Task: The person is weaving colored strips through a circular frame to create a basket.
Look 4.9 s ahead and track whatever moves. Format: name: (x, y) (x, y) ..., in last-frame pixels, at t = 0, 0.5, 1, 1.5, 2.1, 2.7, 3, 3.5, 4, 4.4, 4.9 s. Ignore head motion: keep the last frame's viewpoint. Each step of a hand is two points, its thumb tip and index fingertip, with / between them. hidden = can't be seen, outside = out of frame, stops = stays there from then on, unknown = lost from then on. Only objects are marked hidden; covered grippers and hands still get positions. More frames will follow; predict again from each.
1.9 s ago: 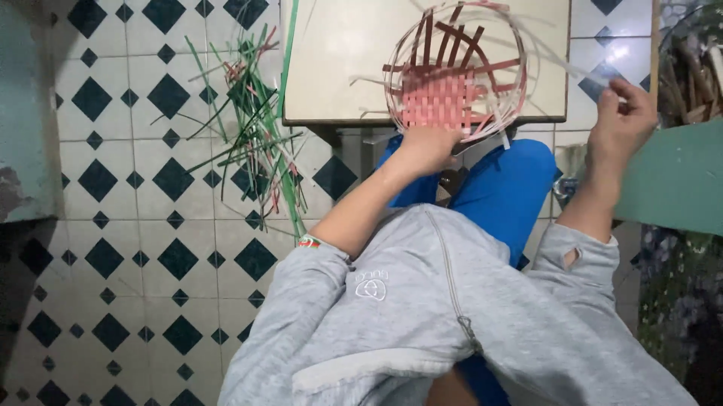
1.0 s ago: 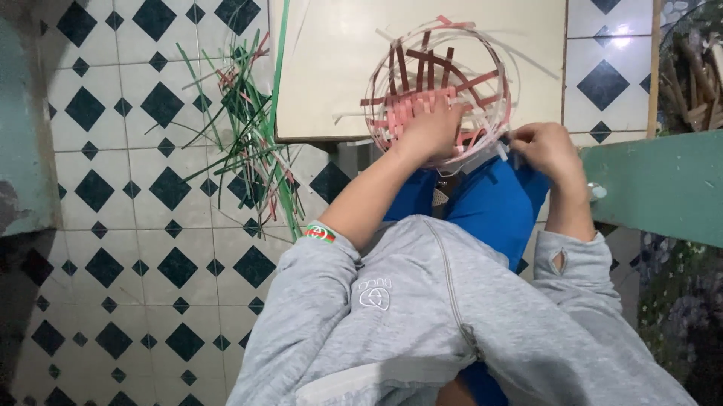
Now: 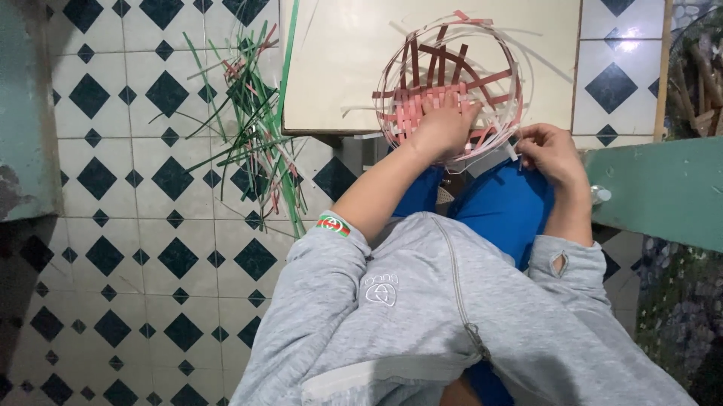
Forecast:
long white weaving strip: (512, 142) (514, 130) (505, 137) (502, 138) (499, 143) (507, 146) (506, 145) (506, 144) (504, 144) (502, 144) (517, 95)
left hand: (466, 147)/(479, 104) (460, 144)/(478, 104) (463, 133)/(477, 104) (466, 146)/(478, 103) (464, 153)/(474, 109) (466, 150)/(475, 108) (463, 149)/(473, 108) (463, 149)/(473, 107) (460, 147)/(471, 108) (459, 147)/(469, 107) (468, 145)/(475, 109)
right hand: (519, 145)/(516, 134) (518, 120)/(527, 115) (499, 126)/(508, 133) (494, 129)/(502, 135) (484, 147)/(489, 147) (490, 152)/(492, 144) (494, 151)/(491, 145) (488, 150)/(489, 146) (484, 150)/(486, 143) (485, 148)/(487, 143) (516, 91)/(529, 72)

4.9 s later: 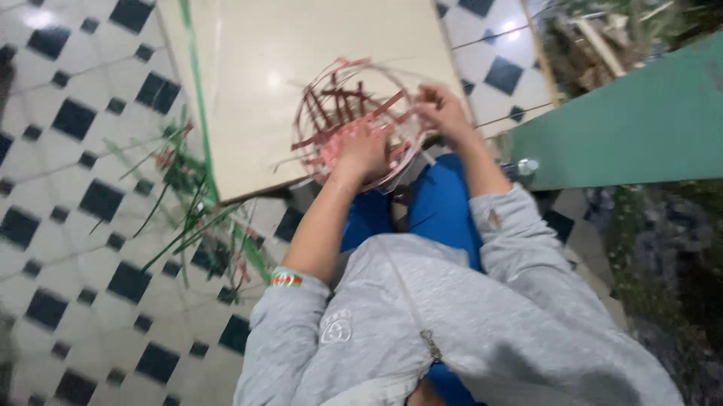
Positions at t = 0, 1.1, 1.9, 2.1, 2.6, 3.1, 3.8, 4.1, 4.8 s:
pink and brown woven basket: (357, 126) (360, 110) stops
long white weaving strip: (418, 108) (411, 84) (395, 74) (394, 69) (386, 61) (379, 55) (391, 67) stops
left hand: (394, 162)/(389, 129) (326, 125)/(279, 96) (358, 153)/(370, 121) (361, 154)/(369, 122) (368, 170)/(371, 122) (368, 161)/(371, 121) (368, 150)/(390, 111) (370, 148)/(389, 110) (373, 142)/(391, 111)
right hand: (415, 105)/(421, 87) (405, 105)/(404, 96) (401, 80)/(402, 81) (393, 75)/(399, 71) (390, 72)/(394, 74) (391, 70)/(391, 72) (406, 99)/(405, 94) (409, 97)/(405, 95) (406, 92)/(403, 86)

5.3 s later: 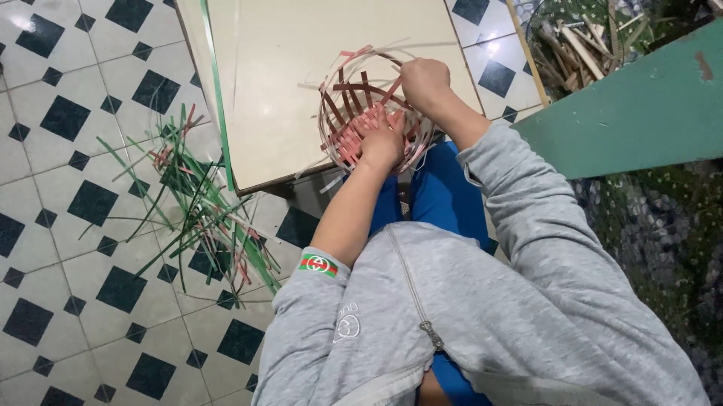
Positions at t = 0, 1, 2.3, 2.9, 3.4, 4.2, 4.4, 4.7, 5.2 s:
long white weaving strip: (402, 61) (403, 60) (392, 57) (401, 53) (391, 66) (378, 85) (375, 90) (372, 87) (383, 66)
left hand: (385, 147)/(402, 111) (383, 151)/(403, 112) (381, 154)/(402, 116) (385, 150)/(407, 110) (386, 153)/(400, 122) (388, 144)/(396, 125) (390, 145)/(389, 123) (408, 148)/(390, 129) (383, 151)/(392, 121)
right hand: (419, 82)/(413, 86) (414, 83)/(412, 71) (404, 69)/(399, 71) (404, 56)/(403, 61) (397, 75)/(393, 77) (398, 94)/(396, 96) (389, 108)/(393, 105) (390, 104)/(391, 107) (394, 80)/(383, 69)

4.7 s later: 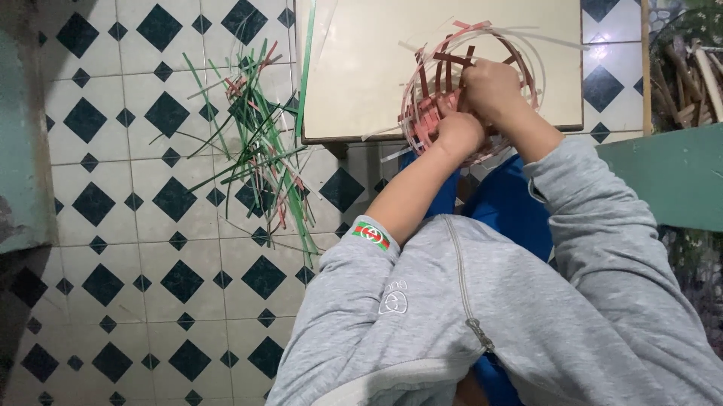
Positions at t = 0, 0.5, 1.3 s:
long white weaving strip: (465, 64) (487, 43) (501, 47)
left hand: (483, 138)/(469, 114) (457, 136)/(475, 105) (460, 139)/(485, 106)
right hand: (479, 87)/(479, 90) (494, 61)/(485, 46) (493, 66)/(489, 74)

